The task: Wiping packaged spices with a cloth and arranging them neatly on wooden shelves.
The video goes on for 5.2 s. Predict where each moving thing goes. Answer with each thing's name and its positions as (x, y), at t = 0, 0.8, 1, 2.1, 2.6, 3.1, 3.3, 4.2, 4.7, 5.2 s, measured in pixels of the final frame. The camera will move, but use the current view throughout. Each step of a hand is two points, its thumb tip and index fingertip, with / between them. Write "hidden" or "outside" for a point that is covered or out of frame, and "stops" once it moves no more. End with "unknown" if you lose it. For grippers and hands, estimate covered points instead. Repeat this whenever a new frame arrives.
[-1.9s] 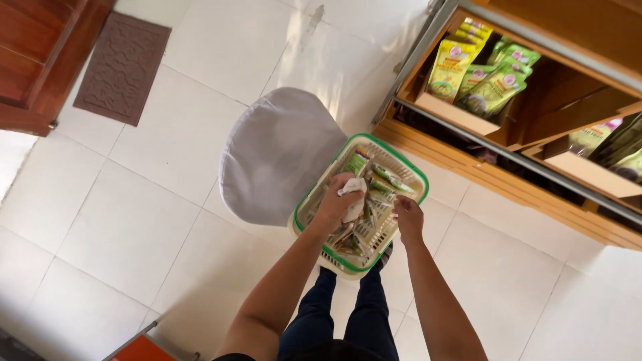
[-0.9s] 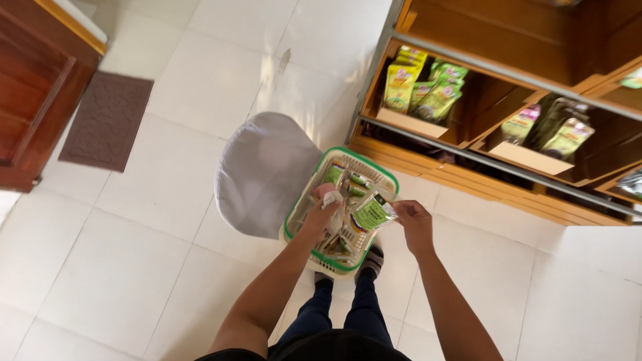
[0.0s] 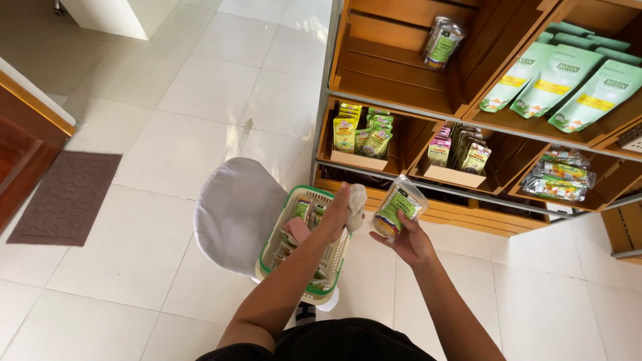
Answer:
white wiping cloth: (356, 206) (441, 215) (442, 214) (434, 235) (444, 241) (414, 239) (419, 238) (398, 219) (420, 201) (465, 235)
clear spice pouch with green label: (398, 208) (442, 233) (442, 233) (426, 236) (426, 220) (449, 219) (445, 222) (399, 220) (404, 230) (457, 228)
left hand: (344, 185)/(358, 194) (430, 224)/(444, 207) (428, 220)/(440, 208) (427, 237)/(434, 237) (426, 244)/(451, 243) (403, 241)/(418, 225) (409, 242)/(419, 223) (383, 225)/(400, 213) (407, 210)/(426, 200) (451, 248)/(466, 240)
right hand: (400, 211)/(396, 206) (433, 247)/(430, 225) (435, 248)/(435, 225) (467, 220)/(417, 219) (446, 211)/(420, 215) (475, 208)/(436, 205) (469, 210)/(437, 207) (400, 233)/(396, 214) (399, 243)/(406, 212) (461, 232)/(453, 222)

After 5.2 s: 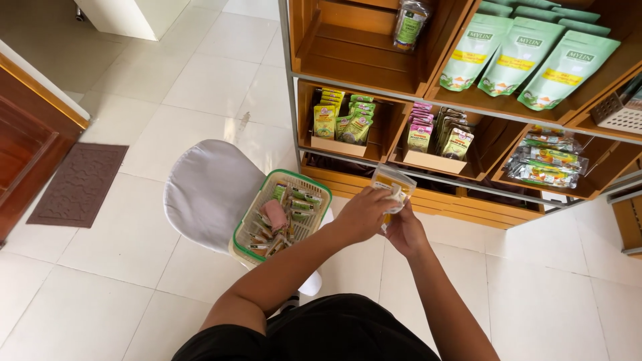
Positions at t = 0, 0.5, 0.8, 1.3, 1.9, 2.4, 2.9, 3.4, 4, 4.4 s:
white wiping cloth: (395, 201) (408, 224) (391, 216) (356, 210) (305, 176) (326, 160) (360, 87) (376, 63) (383, 61) (382, 60)
clear spice pouch with green label: (392, 195) (413, 203) (419, 200) (390, 173) (333, 154) (354, 148) (384, 65) (395, 43) (398, 34) (398, 34)
left hand: (380, 212)/(398, 206) (397, 229)/(409, 225) (383, 221)/(399, 205) (351, 189)/(356, 185) (312, 155)/(319, 163) (334, 143)/(339, 149) (357, 85)/(365, 66) (377, 55)/(382, 38) (383, 54)/(384, 38) (382, 56)/(381, 41)
right hand: (398, 200)/(393, 191) (418, 207)/(414, 204) (427, 202)/(429, 197) (388, 186)/(406, 173) (347, 144)/(343, 125) (377, 140)/(379, 138) (401, 68)/(403, 70) (410, 45)/(411, 47) (391, 56)/(396, 47) (394, 58)/(399, 49)

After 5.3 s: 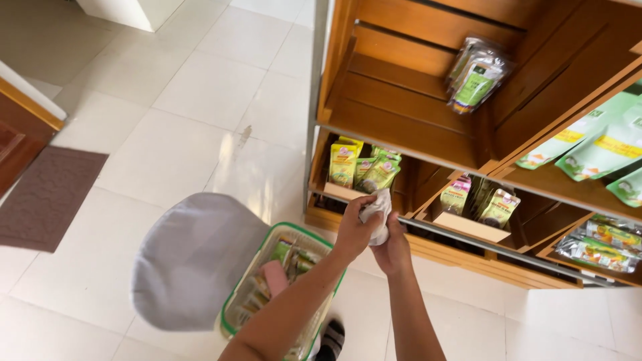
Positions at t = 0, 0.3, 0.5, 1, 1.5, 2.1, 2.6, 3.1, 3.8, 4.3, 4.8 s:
white wiping cloth: (377, 215) (344, 252) (328, 268) (300, 286) (282, 302) (259, 311) (282, 291) (304, 353) outside outside outside
clear spice pouch with green label: hidden hidden hidden hidden (299, 281) (300, 284) (292, 322) outside outside outside outside
left hand: (383, 214)/(375, 198) (334, 245)/(342, 247) (309, 261)/(315, 248) (293, 280)/(300, 269) (290, 294)/(285, 295) (267, 292)/(266, 294) (287, 299)/(290, 276) (299, 359)/(311, 338) outside outside outside
right hand: (400, 213)/(377, 208) (350, 251)/(344, 244) (329, 262)/(336, 256) (291, 286)/(297, 280) (318, 289)/(328, 278) (314, 279)/(314, 279) (321, 308)/(321, 307) (365, 344)/(357, 341) outside/(416, 359) outside (466, 351)/(462, 352)

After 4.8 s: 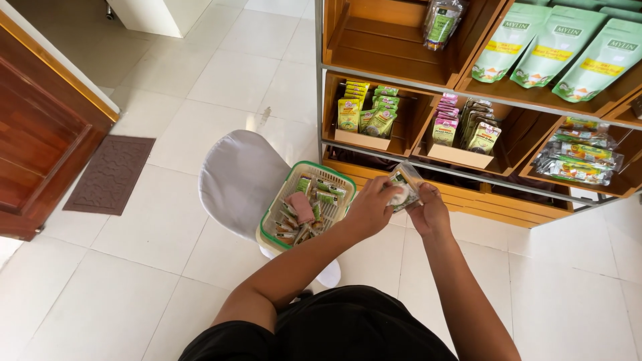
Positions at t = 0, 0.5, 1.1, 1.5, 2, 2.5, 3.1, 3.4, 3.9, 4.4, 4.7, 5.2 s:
white wiping cloth: (398, 194) (377, 186) (355, 210) (366, 203) (389, 208) (434, 233) (451, 226) (425, 202) (403, 134) (396, 129) (395, 91) (435, 77)
clear spice pouch with green label: (403, 189) (392, 188) (379, 185) (395, 192) (408, 199) (435, 204) (483, 219) (477, 177) (415, 127) (419, 92) (435, 85) (431, 95)
left hand: (388, 206)/(400, 193) (366, 195)/(380, 187) (355, 190)/(359, 168) (368, 195)/(370, 176) (381, 217)/(391, 203) (422, 243)/(437, 238) (438, 233)/(456, 220) (423, 191)/(419, 179) (401, 124)/(400, 117) (400, 116)/(396, 109) (397, 98)/(398, 84) (423, 85)/(440, 72)
right hand: (429, 184)/(427, 185) (424, 180)/(424, 182) (418, 173)/(422, 163) (405, 194)/(397, 190) (414, 197)/(403, 196) (447, 201)/(428, 202) (481, 219)/(472, 214) (455, 192)/(475, 174) (407, 137)/(417, 127) (412, 114)/(415, 97) (440, 89)/(435, 89) (429, 105)/(424, 103)

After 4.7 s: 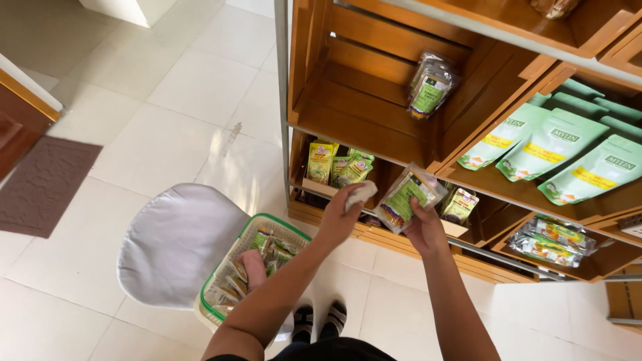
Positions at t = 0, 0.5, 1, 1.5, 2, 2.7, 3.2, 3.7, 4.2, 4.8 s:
white wiping cloth: (360, 195) (409, 191) (386, 200) (385, 228) (365, 151) (385, 135) (388, 144) (391, 144) (372, 159) (335, 226)
clear spice pouch with green label: (408, 199) (403, 201) (404, 200) (411, 182) (415, 131) (410, 108) (413, 114) (418, 111) (419, 100) (419, 100)
left hand: (362, 205)/(365, 186) (394, 197)/(416, 186) (392, 198)/(385, 183) (382, 212)/(383, 207) (372, 156)/(362, 145) (393, 129)/(393, 111) (393, 135)/(395, 118) (395, 137)/(401, 120) (376, 149)/(377, 139) (333, 222)/(331, 220)
right hand: (415, 197)/(409, 190) (401, 203)/(396, 196) (421, 196)/(405, 196) (405, 192)/(418, 178) (406, 144)/(419, 131) (401, 113)/(414, 112) (402, 134)/(413, 122) (403, 135)/(405, 125) (389, 153)/(392, 143) (345, 222)/(349, 215)

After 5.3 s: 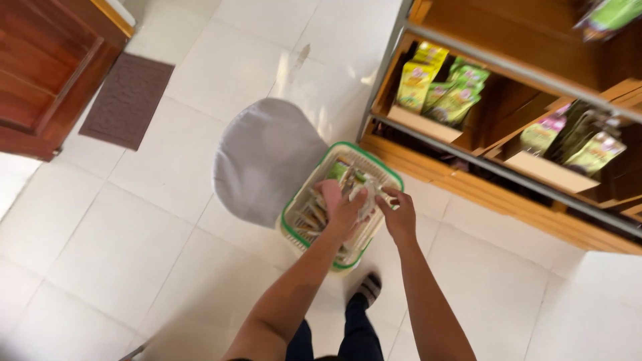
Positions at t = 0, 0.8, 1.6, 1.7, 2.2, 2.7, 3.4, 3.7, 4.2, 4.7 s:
white wiping cloth: (363, 199) (326, 212) (335, 207) (340, 214) (352, 218) (457, 267) (566, 351) (548, 359) (490, 344) outside
clear spice pouch with green label: hidden (341, 232) (364, 217) (373, 220) (413, 263) (457, 287) (496, 325) (496, 326) (494, 302) (486, 289)
left hand: (363, 190)/(367, 191) (328, 214)/(328, 204) (338, 210)/(345, 203) (345, 218)/(351, 208) (349, 226)/(356, 193) (425, 273)/(472, 264) (532, 341)/(579, 351) (525, 353)/outside (458, 339)/(497, 348) (432, 351)/outside
right hand: (375, 197)/(383, 189) (352, 233)/(348, 233) (391, 220)/(389, 216) (386, 233)/(387, 219) (399, 273)/(412, 259) (447, 309)/(453, 282) (493, 338)/(489, 307) (563, 349)/(493, 304) (516, 316)/(475, 286) (494, 307)/(481, 291)

